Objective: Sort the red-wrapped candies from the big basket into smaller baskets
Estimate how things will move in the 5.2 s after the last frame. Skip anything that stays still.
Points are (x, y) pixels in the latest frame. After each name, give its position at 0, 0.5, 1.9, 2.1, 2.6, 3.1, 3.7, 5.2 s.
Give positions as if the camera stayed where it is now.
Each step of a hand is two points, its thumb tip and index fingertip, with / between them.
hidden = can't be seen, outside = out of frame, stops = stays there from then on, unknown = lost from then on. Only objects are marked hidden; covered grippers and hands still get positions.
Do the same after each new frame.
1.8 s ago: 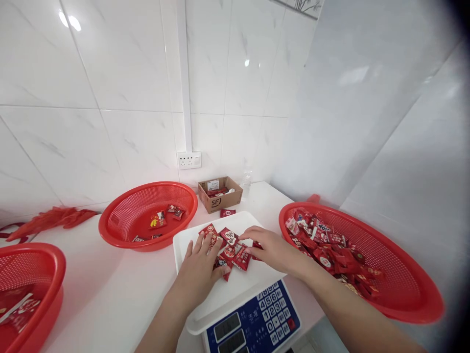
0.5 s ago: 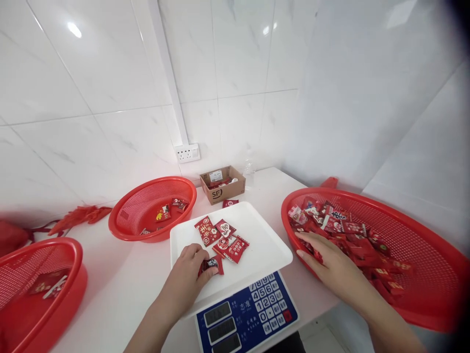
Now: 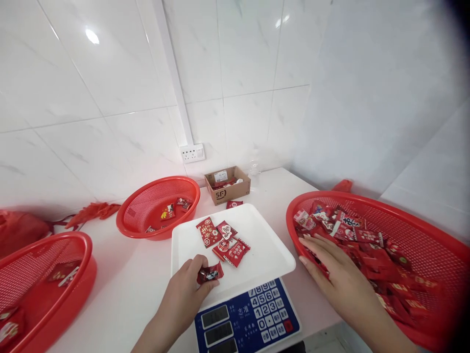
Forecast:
small red and black candy packet: (210, 274) (227, 306) (201, 255) (207, 262) hidden hidden hidden hidden
red candy packet with gold pattern: (208, 231) (208, 231) (208, 231) (208, 231) (204, 226) (200, 232) (200, 228) (216, 224)
red candy packet with white label: (226, 230) (226, 230) (226, 230) (226, 230) (226, 230) (226, 230) hidden (227, 242)
red candy packet with small white text: (236, 252) (236, 252) (231, 260) (227, 262) (231, 262) (227, 263) (225, 259) hidden
left hand: (211, 278)/(208, 273) (248, 328)/(232, 310) (208, 254)/(203, 250) (207, 252)/(205, 249) (229, 264)/(221, 230) (227, 272)/(221, 235) (229, 271)/(232, 237) (226, 271)/(232, 243)
right hand: (302, 258)/(297, 242) (232, 298)/(241, 314) (234, 270)/(224, 259) (231, 271)/(222, 259) (230, 251)/(224, 234) (231, 259)/(219, 244) (253, 256)/(247, 242) (285, 252)/(280, 242)

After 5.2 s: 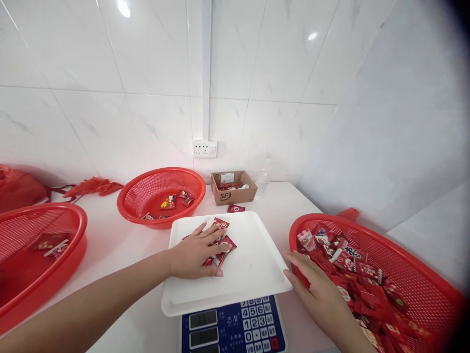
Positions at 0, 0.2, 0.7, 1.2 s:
left hand: (225, 276)/(233, 248) (231, 261)/(231, 237) (232, 267)/(235, 240) (183, 217)/(185, 202)

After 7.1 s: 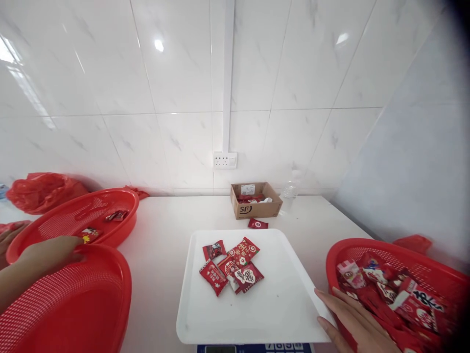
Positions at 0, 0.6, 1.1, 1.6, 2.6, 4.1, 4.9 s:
red plastic mesh basket: hidden hidden (166, 195) (175, 208) stops
red candy packet with small white text: (214, 277) (214, 277) (214, 277) (214, 277) (222, 286) (169, 224) (169, 224)
red and white candy packet: (231, 271) (231, 271) (231, 271) (231, 271) (231, 271) (231, 271) (236, 283)

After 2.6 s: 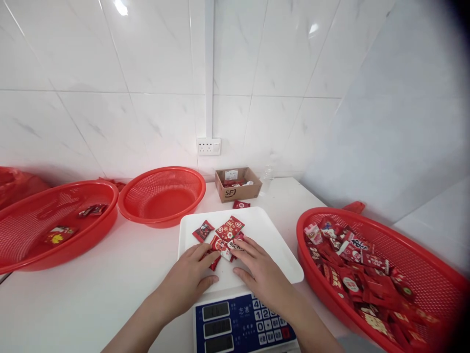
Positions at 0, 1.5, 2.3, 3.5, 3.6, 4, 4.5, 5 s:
red candy packet with gold pattern: (230, 228) (230, 228) (230, 228) (229, 231) (228, 234) (223, 235) (225, 258) (225, 257)
red candy packet with white label: (238, 242) (238, 242) (238, 242) (250, 239) (248, 239) (243, 248) (241, 259) (239, 259)
red candy packet with small white text: (214, 259) (157, 211) stops
red and white candy packet: (222, 247) (222, 247) (226, 254) (165, 203) stops
left hand: (214, 275)/(224, 255) (208, 236)/(213, 223) (223, 254)/(227, 239) (224, 240)/(235, 226) (224, 242)/(235, 228) (217, 243)/(228, 228) (239, 272)/(244, 250) (233, 258)/(231, 253)
right hand: (236, 268)/(229, 250) (234, 272)/(226, 257) (234, 272)/(226, 255) (235, 272)/(227, 257) (235, 272)/(227, 255) (247, 255)/(235, 246) (235, 259)/(231, 239) (228, 266)/(229, 257)

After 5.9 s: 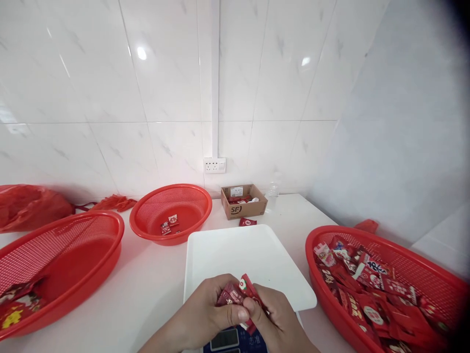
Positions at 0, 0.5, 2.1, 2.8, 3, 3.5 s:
red candy packet with gold pattern: (232, 296) (182, 218) hidden (168, 226) stops
red candy packet with white label: (250, 292) (185, 220) (179, 216) stops
red candy packet with gold label: hidden hidden hidden (299, 257) (251, 264) (225, 273)
dark red candy packet with white emblem: hidden hidden hidden (309, 253) (259, 253) (243, 264)
left hand: (253, 313)/(246, 306) (181, 213)/(185, 215) unknown
right hand: (243, 298)/(244, 319) (258, 297)/(256, 317) (349, 299)/(347, 291) (300, 263)/(296, 248) (255, 265)/(248, 238) (243, 280)/(236, 250)

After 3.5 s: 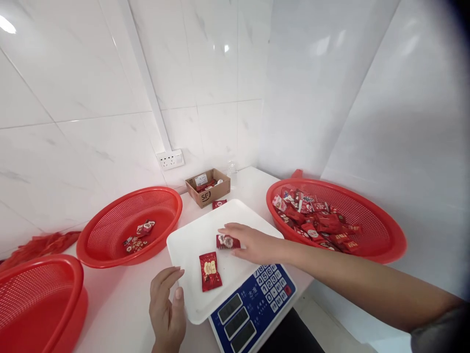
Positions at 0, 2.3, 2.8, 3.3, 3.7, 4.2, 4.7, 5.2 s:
handful of red candy packets: hidden (297, 225) (298, 215) (282, 209) (228, 247) (237, 233) (234, 236) (229, 239)
right hand: (232, 253)/(217, 232) (298, 232)/(296, 229) (293, 221)/(291, 218) (275, 218)/(270, 206) (233, 255)/(221, 246) (232, 228)/(226, 213) (240, 235)/(226, 217) (238, 267)/(222, 251)

